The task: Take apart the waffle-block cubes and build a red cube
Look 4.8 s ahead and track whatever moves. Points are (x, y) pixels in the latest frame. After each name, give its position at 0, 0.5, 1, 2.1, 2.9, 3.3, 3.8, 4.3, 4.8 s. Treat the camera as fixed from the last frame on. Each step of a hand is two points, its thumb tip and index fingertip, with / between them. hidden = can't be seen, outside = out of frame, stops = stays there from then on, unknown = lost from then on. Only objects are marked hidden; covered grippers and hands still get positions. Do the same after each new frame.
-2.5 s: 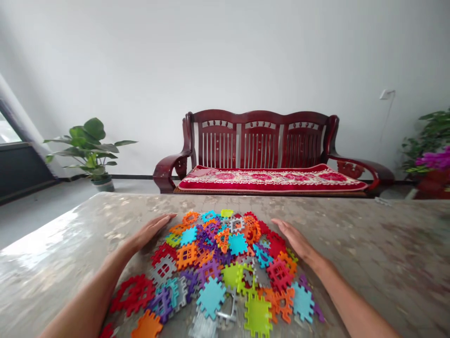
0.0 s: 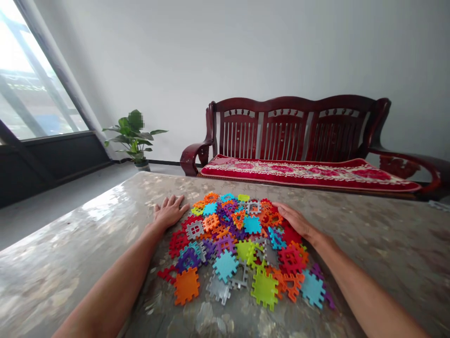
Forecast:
pile of colorful waffle blocks: (240, 246) (242, 247) (247, 244) (250, 248) (245, 247) (247, 244) (248, 244) (248, 254) (235, 252)
left hand: (189, 204)/(183, 196) (166, 206)/(160, 203) (212, 199)/(213, 200) (235, 209)/(233, 199) (211, 204)/(214, 200) (222, 215)/(223, 208) (220, 200)/(224, 193) (205, 208)/(211, 205) (198, 195)/(208, 193)

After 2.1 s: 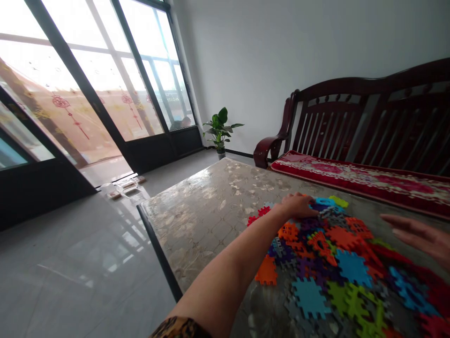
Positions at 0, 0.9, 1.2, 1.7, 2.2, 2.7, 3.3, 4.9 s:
pile of colorful waffle blocks: (334, 268) (330, 264) (334, 263) (337, 263) (336, 275) (317, 262) (313, 260) (300, 247)
left hand: (319, 216)/(315, 203) (291, 201)/(292, 197) (302, 216)/(302, 209) (303, 200)/(307, 193) (284, 202)/(288, 202) (281, 188)/(287, 188) (283, 209)/(283, 201) (282, 191)/(283, 184)

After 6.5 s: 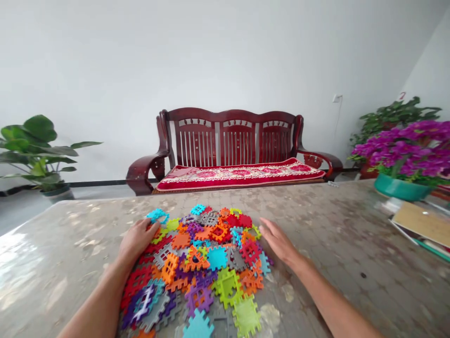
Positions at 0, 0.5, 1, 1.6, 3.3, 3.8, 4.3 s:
pile of colorful waffle blocks: (197, 266) (193, 263) (192, 268) (195, 265) (194, 257) (195, 251) (189, 253)
left hand: (159, 221)/(154, 229) (148, 227)/(142, 235) (146, 228)/(143, 224) (161, 232)/(161, 223) (147, 225)/(150, 221) (148, 228)/(152, 223) (151, 231)/(152, 224)
right hand: (259, 225)/(256, 217) (251, 249)/(248, 229) (245, 261)/(248, 225) (232, 320)/(221, 257) outside (133, 337)/outside (238, 237)/(238, 221)

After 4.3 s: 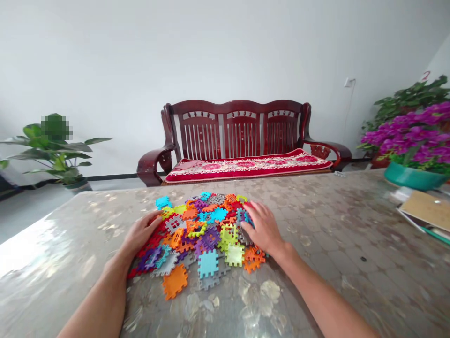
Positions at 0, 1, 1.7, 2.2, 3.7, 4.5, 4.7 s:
red waffle block with cutouts: hidden (243, 231) (243, 231) (245, 225) (270, 203) stops
left hand: (163, 217)/(164, 212) (154, 217)/(156, 211) (146, 219)/(154, 213) (147, 216)/(151, 216) (154, 221)/(152, 215) (157, 218)/(157, 213) (157, 217)/(157, 213)
right hand: (243, 223)/(243, 209) (241, 216)/(237, 208) (246, 216)/(241, 211) (242, 230)/(243, 218) (272, 201)/(272, 199) (247, 210)/(244, 212) (245, 206)/(242, 208)

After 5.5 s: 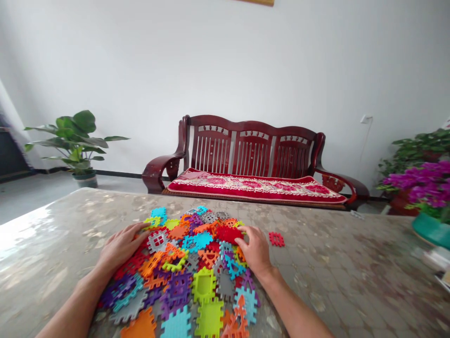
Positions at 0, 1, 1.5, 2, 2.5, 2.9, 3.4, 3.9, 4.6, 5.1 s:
solid red waffle block: (229, 234) (277, 235) (275, 234) (272, 235) (275, 236) (275, 236) hidden hidden hidden hidden
red open-frame waffle block: hidden (240, 235) (240, 235) (240, 235) (240, 233) (240, 234) (272, 226) (273, 232) (272, 232) (274, 236)
right hand: (238, 237)/(237, 230) (281, 230)/(278, 229) (270, 233)/(277, 226) (269, 234)/(271, 223) (239, 239)/(242, 224) (241, 240)/(243, 224) (269, 228)/(277, 215) (272, 233)/(279, 220) (273, 236)/(276, 222) (241, 239)/(230, 222)

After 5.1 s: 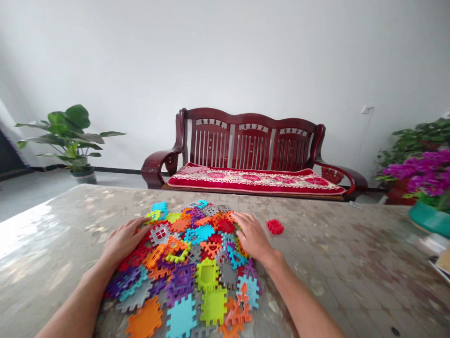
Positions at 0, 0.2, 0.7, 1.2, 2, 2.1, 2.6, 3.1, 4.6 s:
solid red waffle block: (226, 225) (227, 225) (257, 213) (275, 223) (274, 222) (273, 222) (272, 223) (271, 221) (268, 221)
right hand: (242, 231)/(231, 214) (235, 233)/(223, 222) (259, 213)/(258, 202) (281, 215)/(277, 212) (270, 223)/(275, 213) (270, 225)/(274, 215) (272, 228)/(274, 217) (273, 231)/(273, 210) (264, 228)/(264, 210)

